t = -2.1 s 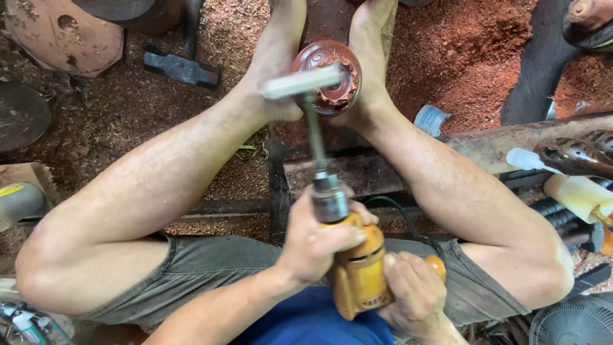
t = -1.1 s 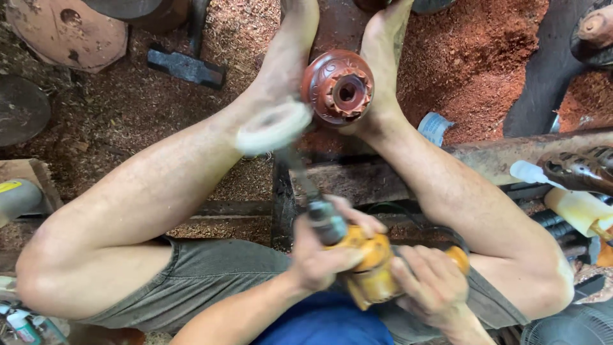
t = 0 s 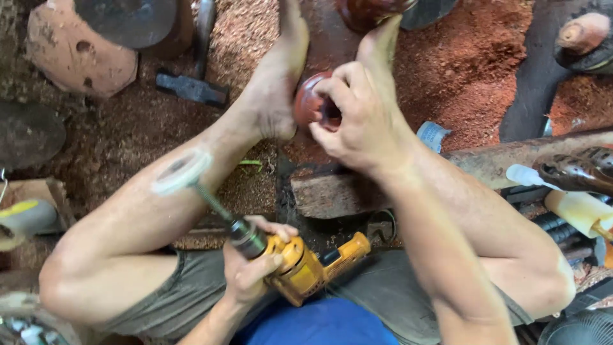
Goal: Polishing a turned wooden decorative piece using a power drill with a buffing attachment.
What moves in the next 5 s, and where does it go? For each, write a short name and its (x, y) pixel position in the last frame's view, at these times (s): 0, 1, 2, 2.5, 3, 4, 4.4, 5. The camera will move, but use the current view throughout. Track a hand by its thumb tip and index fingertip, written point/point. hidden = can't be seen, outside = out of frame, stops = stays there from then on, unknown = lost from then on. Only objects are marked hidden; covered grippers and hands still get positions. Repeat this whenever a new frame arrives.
yellow power drill with buffing wheel: (282, 259) (373, 251) (357, 258) (372, 255) (348, 250) (267, 265) (311, 260) (351, 243)
small glossy red turned wooden vase: (321, 102) (320, 96) (320, 96) (320, 96) (320, 96) (316, 91) (332, 87) (320, 85)
left hand: (276, 259)/(270, 230) (376, 226)/(371, 207) (355, 244)/(351, 217) (373, 238)/(368, 212) (361, 236)/(352, 207) (263, 257)/(262, 226) (316, 252)/(313, 219) (358, 225)/(355, 204)
right hand: (315, 115)/(332, 78) (397, 280)/(418, 256) (376, 298)/(391, 265) (388, 291)/(414, 261) (359, 284)/(384, 262) (298, 113)/(339, 73) (348, 122)/(350, 60) (364, 286)/(388, 251)

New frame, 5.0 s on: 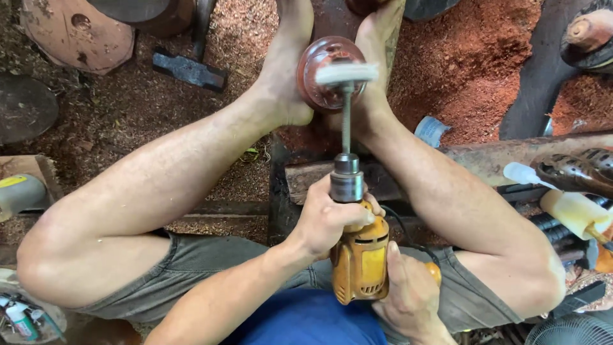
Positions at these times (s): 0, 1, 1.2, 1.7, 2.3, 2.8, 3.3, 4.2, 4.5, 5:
yellow power drill with buffing wheel: (357, 235) (365, 235) (353, 230) (331, 233) (323, 218) (306, 221) (306, 221) (242, 226) (246, 218) (240, 223)
small glossy red turned wooden vase: (330, 75) (330, 75) (330, 75) (330, 75) (330, 75) (330, 75) (330, 75) (344, 108) (378, 97) (379, 122)
left hand: (366, 216)/(364, 195) (375, 217)/(368, 188) (365, 211)/(361, 184) (341, 216)/(339, 187) (334, 206)/(338, 177) (312, 206)/(319, 172) (314, 206)/(318, 177) (241, 213)/(243, 182) (246, 204)/(248, 176) (238, 209)/(239, 177)
right hand: (367, 279)/(395, 243) (364, 271)/(398, 245) (365, 270)/(392, 241) (351, 276)/(366, 240) (338, 269)/(352, 231) (329, 266)/(335, 230) (327, 268)/(336, 230) (353, 143)/(358, 118) (409, 110)/(428, 81) (421, 112)/(424, 87)

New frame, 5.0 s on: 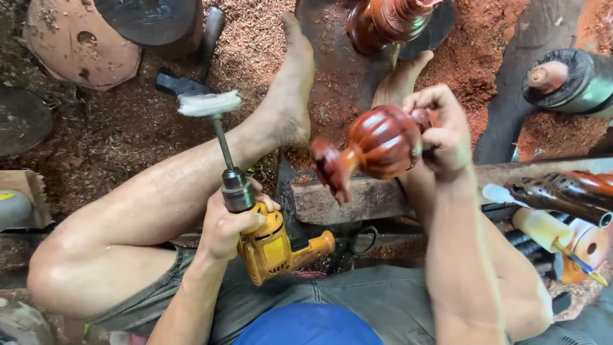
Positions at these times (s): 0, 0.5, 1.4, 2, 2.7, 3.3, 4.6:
yellow power drill with buffing wheel: (259, 232) (263, 233) (271, 245) (307, 235) (336, 201) (320, 198) (325, 189)
small glossy red turned wooden vase: (381, 143) (338, 116) (338, 105) (335, 87) stops
left hand: (257, 219)/(258, 189) (263, 224)/(267, 190) (270, 232)/(273, 200) (309, 212)/(308, 185) (351, 184)/(345, 170) (335, 182)/(338, 164) (337, 170)/(338, 153)
right hand: (420, 136)/(423, 115) (326, 91)/(318, 81) (369, 120)/(404, 72) (331, 279)/(350, 218) (341, 257)/(361, 214) (333, 253)/(348, 209) (336, 248)/(350, 200)

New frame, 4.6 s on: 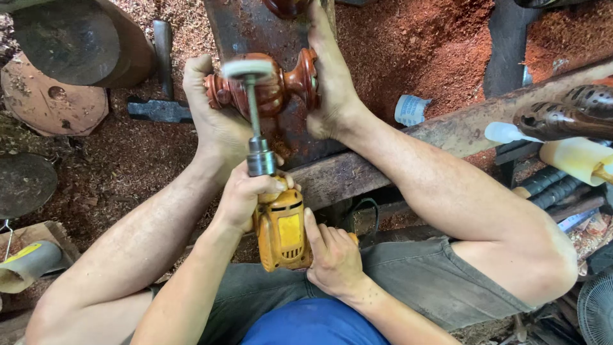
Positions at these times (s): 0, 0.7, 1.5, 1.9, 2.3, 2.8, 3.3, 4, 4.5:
yellow power drill with buffing wheel: (277, 204) (273, 193) (291, 213) (292, 209) (282, 214) (287, 190) (275, 214) (288, 190) (278, 194)
left hand: (276, 184)/(280, 161) (277, 166)/(279, 147) (296, 195)/(293, 178) (296, 188)/(295, 166) (282, 192)/(285, 170) (290, 165)/(285, 153) (277, 188)/(277, 169) (295, 167)/(288, 156) (282, 166)/(277, 150)
right hand: (317, 258)/(310, 208) (315, 245)/(310, 194) (323, 259)/(321, 216) (318, 254)/(320, 213) (318, 257)/(315, 214) (318, 247)/(319, 195) (313, 256)/(308, 213) (316, 245)/(320, 199) (312, 243)/(313, 196)

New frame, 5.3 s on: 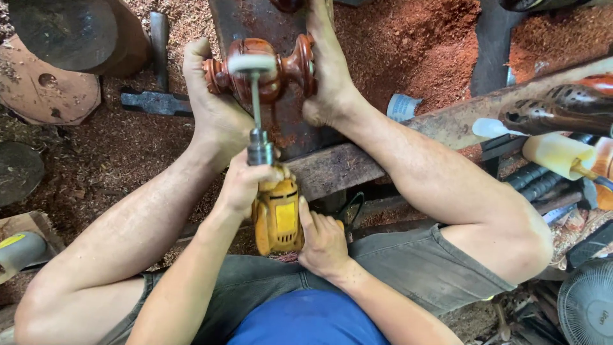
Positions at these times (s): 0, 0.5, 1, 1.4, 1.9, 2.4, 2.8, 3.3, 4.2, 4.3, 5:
yellow power drill with buffing wheel: (274, 196) (236, 238) (249, 228) (271, 200) (277, 191) (275, 195) (288, 188) (288, 203) (280, 196) (280, 188) (281, 203)
left hand: (274, 173)/(275, 155) (238, 225)/(241, 198) (250, 212)/(250, 188) (269, 179)/(268, 160) (280, 165)/(275, 159) (276, 168)/(275, 156) (296, 162)/(289, 149) (298, 178)/(293, 163) (288, 174)/(281, 160) (289, 168)/(280, 155) (290, 180)/(286, 163)
right hand: (307, 241)/(305, 197) (264, 117)/(256, 37) (279, 75)/(255, 58) (291, 283)/(304, 205) (309, 245)/(310, 193) (313, 242)/(309, 196) (315, 236)/(319, 190) (308, 248)/(317, 205) (305, 240)/(310, 200) (306, 234)/(311, 192) (303, 244)/(309, 203)

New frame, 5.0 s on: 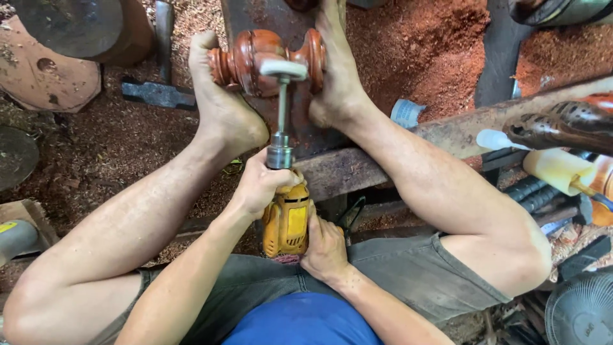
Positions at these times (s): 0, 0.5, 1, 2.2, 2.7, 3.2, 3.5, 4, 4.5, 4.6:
yellow power drill with buffing wheel: (284, 200) (281, 178) (271, 182) (288, 173) (287, 202) (284, 194) (276, 181) (274, 205) (240, 258) (236, 256)
small glossy red turned wooden vase: (262, 63) (262, 63) (262, 63) (262, 63) (262, 63) (262, 63) (262, 63) (262, 63) (246, 66) (248, 61)
left hand: (296, 178)/(293, 161) (292, 151)/(285, 140) (278, 148)/(274, 139) (299, 141)/(291, 128) (303, 175)/(291, 159) (297, 163)/(287, 148) (284, 148)/(276, 136) (283, 177)/(275, 163) (242, 248)/(242, 223) (239, 246)/(240, 222)
right hand: (304, 242)/(312, 202) (305, 230)/(311, 185) (301, 237)/(303, 184) (305, 234)/(316, 183) (304, 255)/(314, 206) (304, 243)/(314, 196) (298, 234)/(306, 182) (303, 254)/(303, 206) (255, 113)/(238, 13) (259, 107)/(245, 15)

